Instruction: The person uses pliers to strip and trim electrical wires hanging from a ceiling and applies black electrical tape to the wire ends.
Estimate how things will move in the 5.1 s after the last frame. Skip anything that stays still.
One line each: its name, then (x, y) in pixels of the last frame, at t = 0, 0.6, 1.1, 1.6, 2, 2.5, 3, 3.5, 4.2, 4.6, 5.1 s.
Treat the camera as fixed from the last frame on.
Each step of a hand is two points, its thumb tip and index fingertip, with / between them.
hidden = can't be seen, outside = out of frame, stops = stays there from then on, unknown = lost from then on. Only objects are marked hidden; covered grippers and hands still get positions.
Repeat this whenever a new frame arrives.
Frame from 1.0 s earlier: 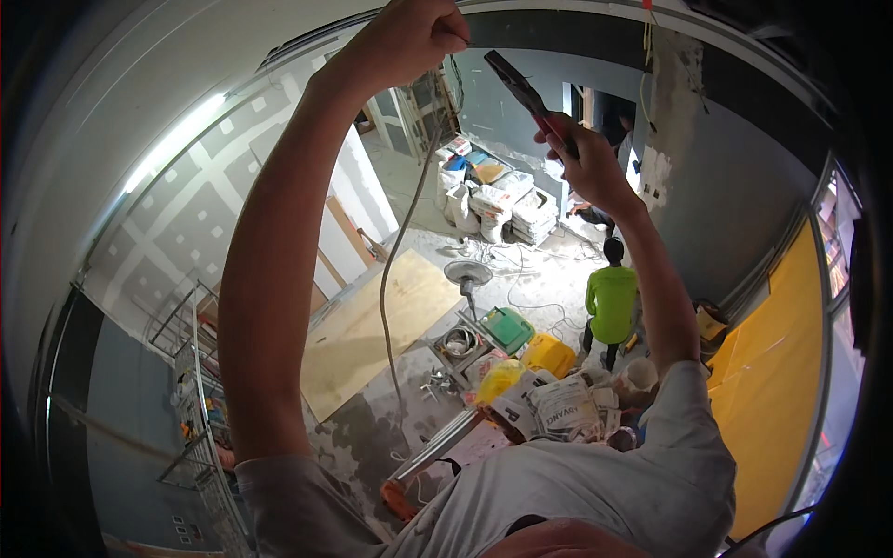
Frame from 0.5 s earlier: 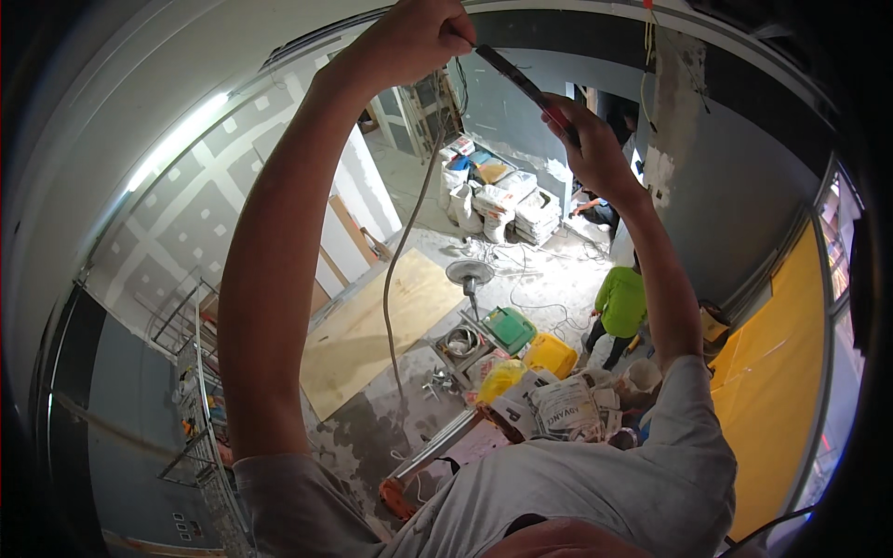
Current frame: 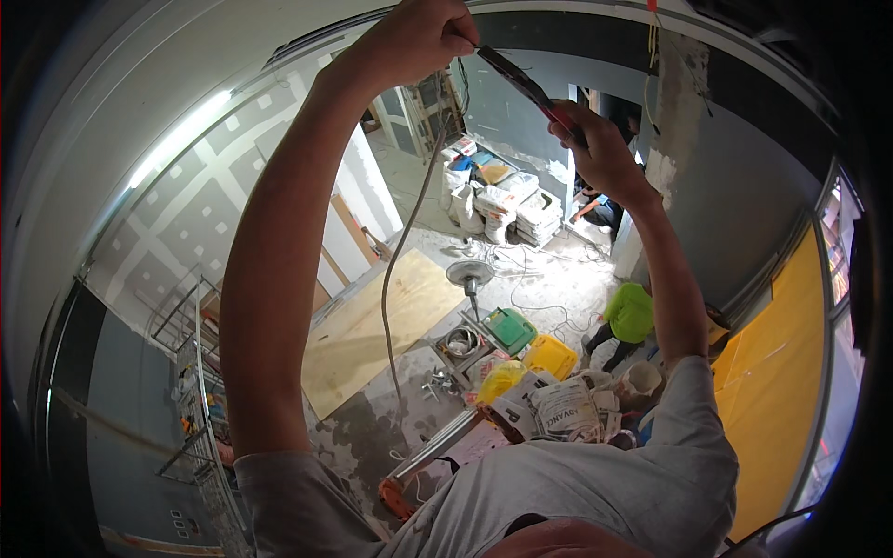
pliers with red and black handles: (539, 98) (540, 107) (542, 69) (537, 43) (536, 42) (541, 43) (523, 89) (520, 98) (528, 103) stops
thin electrical wires: (463, 64) (460, 57) (466, 43) (469, 41) (468, 42) (474, 39) (465, 46) (458, 51) (460, 55) stops
left hand: (466, 43)/(460, 46) (466, 53)/(465, 47) (464, 36)/(468, 34) (463, 40)/(468, 34) (463, 42)/(469, 36) (470, 37)/(474, 31) (463, 43)/(463, 37) (452, 44)/(458, 38) (453, 49)/(461, 42) stops
right hand: (560, 129)/(552, 107) (560, 143)/(547, 139) (575, 93)/(559, 50) (564, 53)/(544, 13) (560, 50)/(541, 13) (564, 57)/(547, 23) (538, 122)/(532, 99) (531, 133)/(528, 133) (536, 132)/(529, 130) (537, 131)/(529, 126) (537, 124)/(533, 132)

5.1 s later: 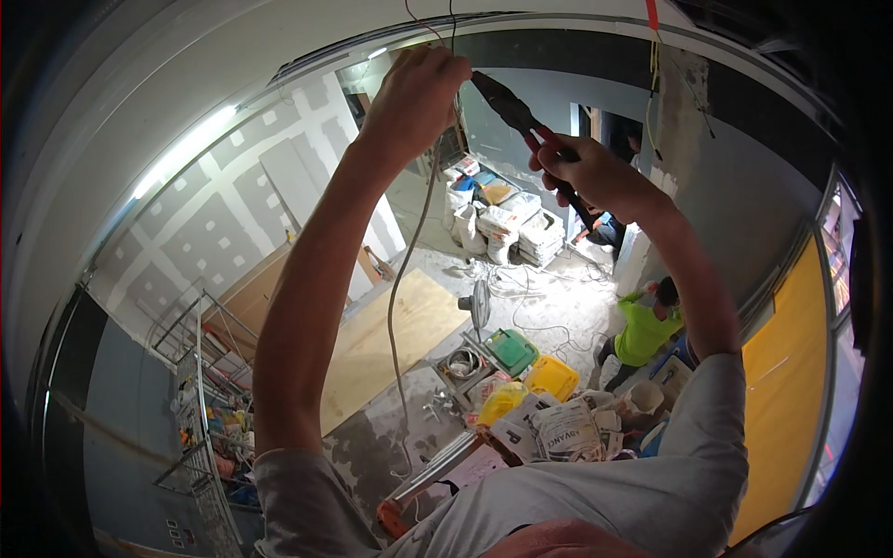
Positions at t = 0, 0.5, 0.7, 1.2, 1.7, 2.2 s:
pliers with red and black handles: (532, 130) (533, 132) (533, 126) (523, 88) (517, 108) (513, 99)
thin electrical wires: (462, 86) (460, 74) (458, 72) (455, 61) stops
left hand: (455, 80)/(465, 74) (449, 75)/(453, 67) (448, 76)/(450, 66) (447, 66)/(451, 58) (452, 62)/(453, 55) (457, 65)/(457, 56)
right hand: (539, 154)/(535, 162) (550, 164)/(548, 149) (557, 157)/(547, 123) (538, 104)/(531, 74) (521, 129)/(520, 104) (523, 121)/(521, 102)

